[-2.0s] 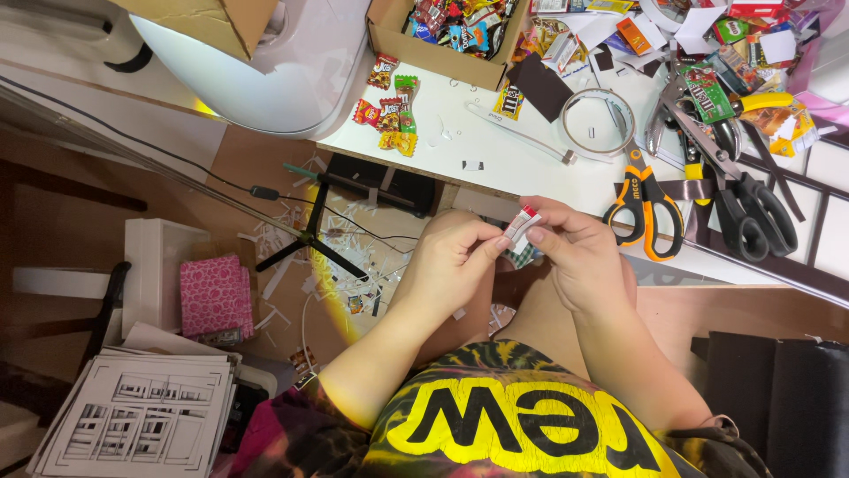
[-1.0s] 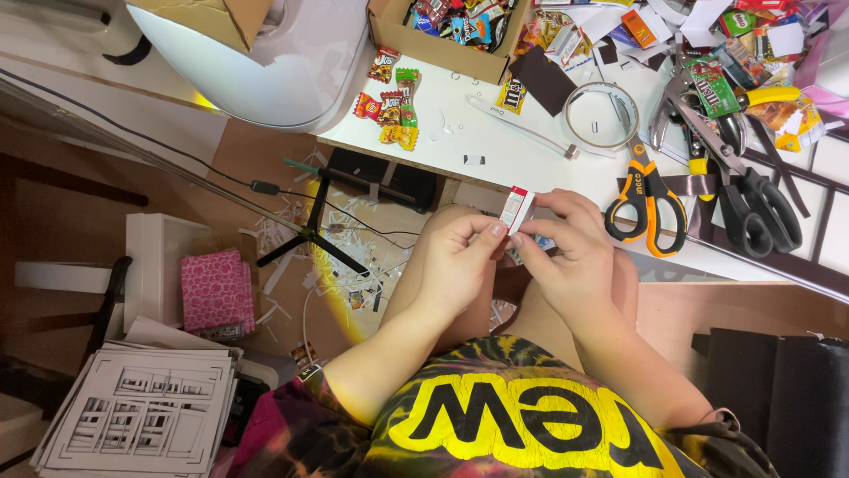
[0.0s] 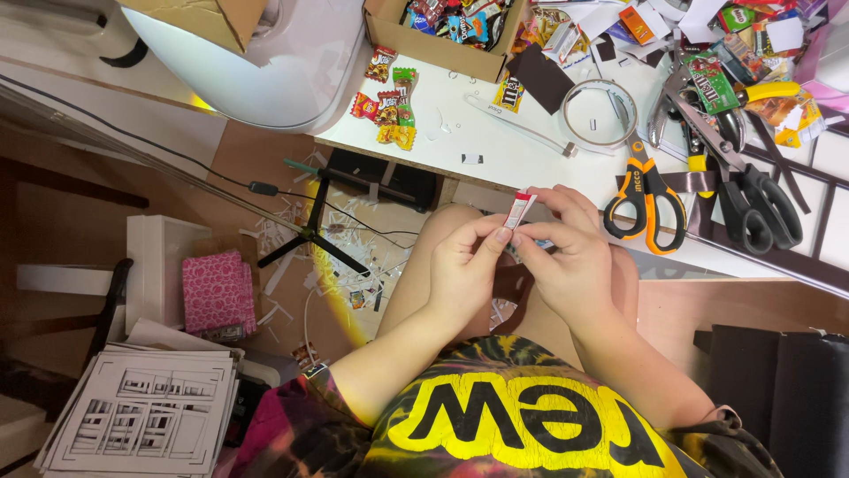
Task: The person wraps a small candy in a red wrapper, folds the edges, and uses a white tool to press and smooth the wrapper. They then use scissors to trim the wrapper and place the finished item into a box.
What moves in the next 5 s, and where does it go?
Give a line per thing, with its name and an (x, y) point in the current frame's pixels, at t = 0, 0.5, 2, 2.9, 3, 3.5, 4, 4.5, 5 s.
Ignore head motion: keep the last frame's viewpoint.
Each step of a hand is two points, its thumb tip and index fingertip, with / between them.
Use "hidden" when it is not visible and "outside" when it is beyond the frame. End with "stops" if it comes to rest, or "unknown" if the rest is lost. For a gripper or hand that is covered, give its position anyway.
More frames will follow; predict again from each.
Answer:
small red candy wrapper: (519, 212) (521, 217) (517, 242) (511, 246) (511, 246) (515, 240) (524, 240) (521, 241) (523, 229)
left hand: (507, 228)/(513, 229) (513, 233)/(516, 233) (496, 238)/(506, 237) (501, 238)/(509, 237) (501, 238)/(511, 238) (513, 250)/(518, 229) (506, 249)/(510, 225) (514, 253)/(514, 229) (493, 224)/(498, 214)
right hand: (519, 238)/(520, 235) (521, 240)/(524, 240) (508, 253)/(522, 250) (510, 249)/(520, 246) (511, 249)/(519, 246) (515, 249)/(526, 239) (533, 255)/(544, 249) (533, 245)/(556, 232) (541, 233)/(553, 212)

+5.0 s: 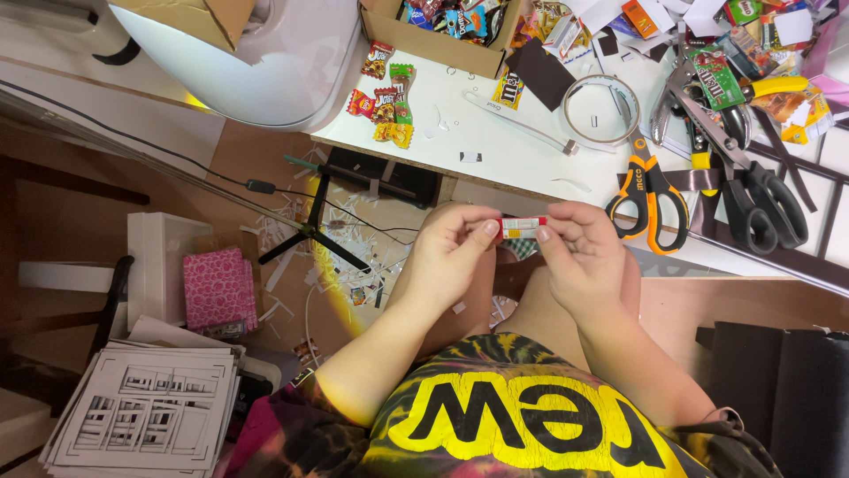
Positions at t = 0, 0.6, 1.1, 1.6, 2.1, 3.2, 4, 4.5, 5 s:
small red candy wrapper: (523, 227) (506, 225) (505, 226) (509, 226) (484, 222) (466, 205) (465, 204) (469, 210) (464, 204)
long white tweezers: (520, 122) (520, 122) (520, 122) (520, 122) (520, 122) (520, 122) (555, 140) (553, 161) (540, 173)
left hand: (492, 221)/(497, 211) (489, 220)/(501, 200) (488, 221)/(496, 196) (492, 219)/(504, 198) (478, 217)/(477, 192) (445, 197)/(463, 184) (445, 196)/(456, 185) stops
right hand: (540, 230)/(553, 209) (511, 244)/(514, 231) (513, 237)/(516, 241) (519, 230)/(521, 236) (500, 245)/(502, 234) (544, 140)/(539, 121) (559, 169)/(569, 148) (554, 157)/(558, 150) (553, 155)/(546, 160)

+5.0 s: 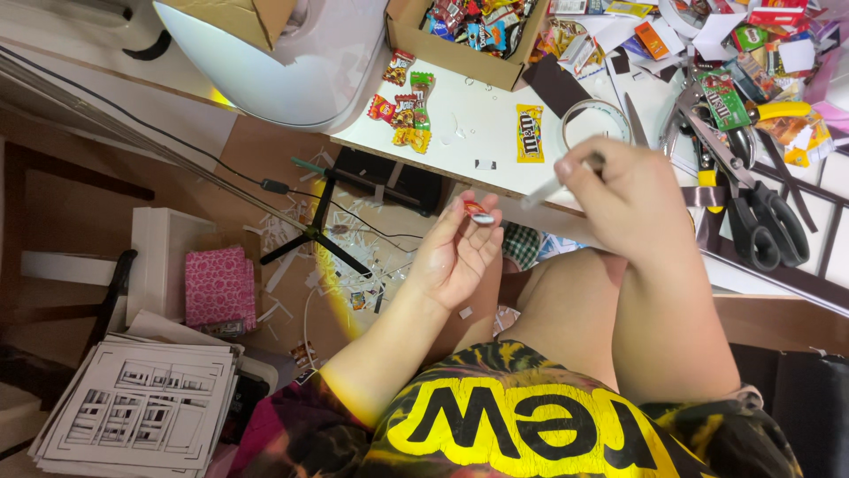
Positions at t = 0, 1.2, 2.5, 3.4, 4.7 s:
small red candy wrapper: (478, 211) (482, 211) (499, 227) (505, 227) (519, 237)
long white tweezers: (557, 183) (560, 262) (565, 290) (578, 274) (584, 232)
left hand: (460, 204)/(471, 196) (469, 205)/(479, 194) (489, 228)/(505, 208) (510, 238)/(515, 215) (519, 248)/(519, 231)
right hand: (569, 166)/(562, 171) (519, 246)/(532, 237) (518, 262)/(536, 260) (531, 252)/(545, 249) (557, 232)/(554, 234)

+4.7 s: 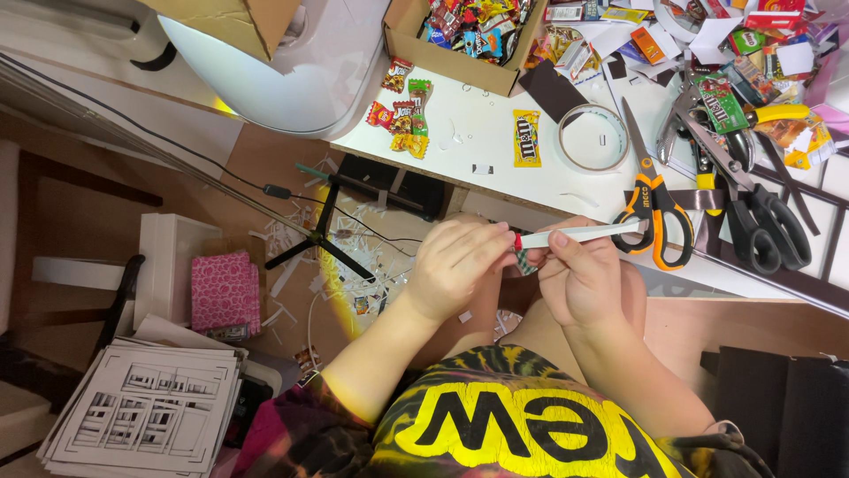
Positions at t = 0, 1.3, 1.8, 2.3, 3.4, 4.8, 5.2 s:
small red candy wrapper: (515, 240) (451, 237) (442, 237) (459, 252) hidden (479, 290) (486, 272)
long white tweezers: (581, 235) (531, 140) (541, 142) stops
small black and white strip: (482, 169) (482, 169) (482, 169) (482, 220) (488, 230) (511, 287) (503, 284)
left hand: (516, 251)/(515, 235) (473, 228)/(468, 213) (437, 201)/(460, 206) (473, 218)/(480, 218) (482, 236)/(488, 233) (513, 280)/(508, 244) (493, 275)/(498, 218)
right hand: (555, 236)/(552, 237) (539, 167)/(554, 150) (484, 185)/(487, 178) (490, 220)/(486, 224) (495, 233)/(495, 230) (529, 287)/(527, 285) (516, 285)/(516, 284)

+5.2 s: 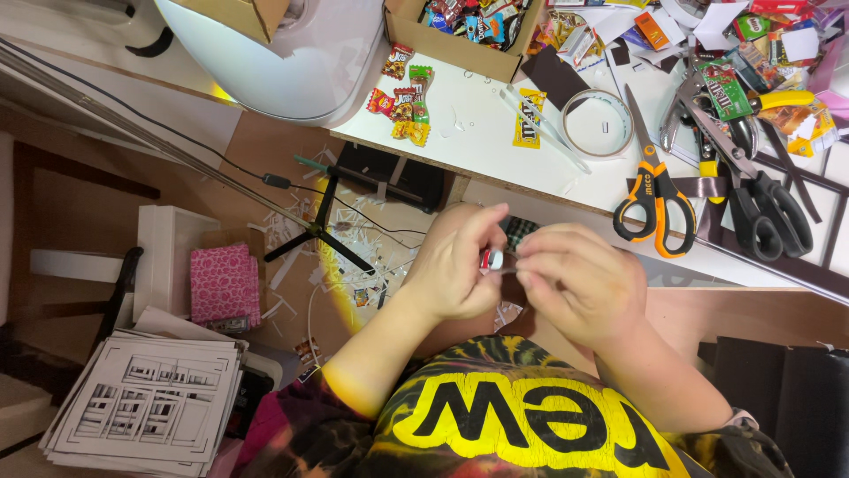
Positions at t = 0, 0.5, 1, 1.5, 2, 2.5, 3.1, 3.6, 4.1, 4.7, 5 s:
small red candy wrapper: (490, 260) (466, 230) (504, 234) (508, 236) (512, 234) (514, 238) (490, 218) (490, 222) (475, 213) (463, 208) (469, 208)
long white tweezers: (545, 129) (545, 129) (545, 129) (545, 129) (545, 129) (545, 129) (545, 129) (545, 129) (545, 129) (548, 137) (592, 215)
small black and white strip: (508, 271) (522, 237) (524, 234) hidden hidden hidden hidden hidden hidden hidden hidden
left hand: (497, 264)/(502, 206) (459, 238)/(458, 205) (510, 250)/(480, 198) (507, 240)/(484, 209) (509, 236)/(490, 210) (500, 247)/(514, 231) (475, 214)/(487, 195) (477, 222)/(484, 198) (460, 209)/(472, 198) (449, 202)/(465, 189) (452, 203)/(467, 189)
right hand: (521, 272)/(520, 271) (536, 237)/(534, 240) (542, 235)/(540, 237) (518, 241)/(515, 243) (522, 243)/(523, 239) (514, 248)/(512, 239) (507, 252)/(503, 235) (500, 247)/(501, 236) (547, 172)/(549, 156) (550, 166)/(573, 127) (549, 225)/(586, 204)

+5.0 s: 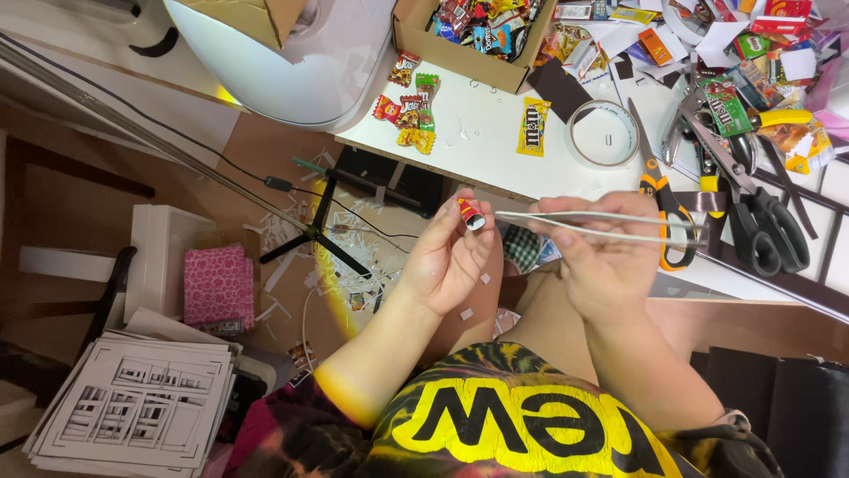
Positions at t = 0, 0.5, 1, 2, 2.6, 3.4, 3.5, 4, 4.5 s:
small red candy wrapper: (471, 214) (474, 217) (479, 219) (479, 222) (487, 216) (492, 223) (496, 225) (494, 229) (489, 232)
long white tweezers: (597, 224) (553, 264) (594, 254) (595, 275) (568, 279) (597, 247) (601, 254) (592, 278) (580, 256)
left hand: (454, 208)/(469, 194) (459, 214)/(467, 202) (464, 214)/(473, 205) (463, 216)/(475, 210) (468, 216)/(475, 211) (473, 219)/(487, 212) (475, 219)/(491, 213) (472, 221)/(488, 215) (469, 224)/(483, 214)
right hand: (553, 232)/(590, 212) (510, 259)/(540, 250) (547, 252)/(585, 239) (548, 271)/(579, 260) (516, 261)/(550, 263) (542, 244)/(579, 230) (539, 247)/(575, 234) (538, 261)/(564, 254) (526, 251)/(556, 236)

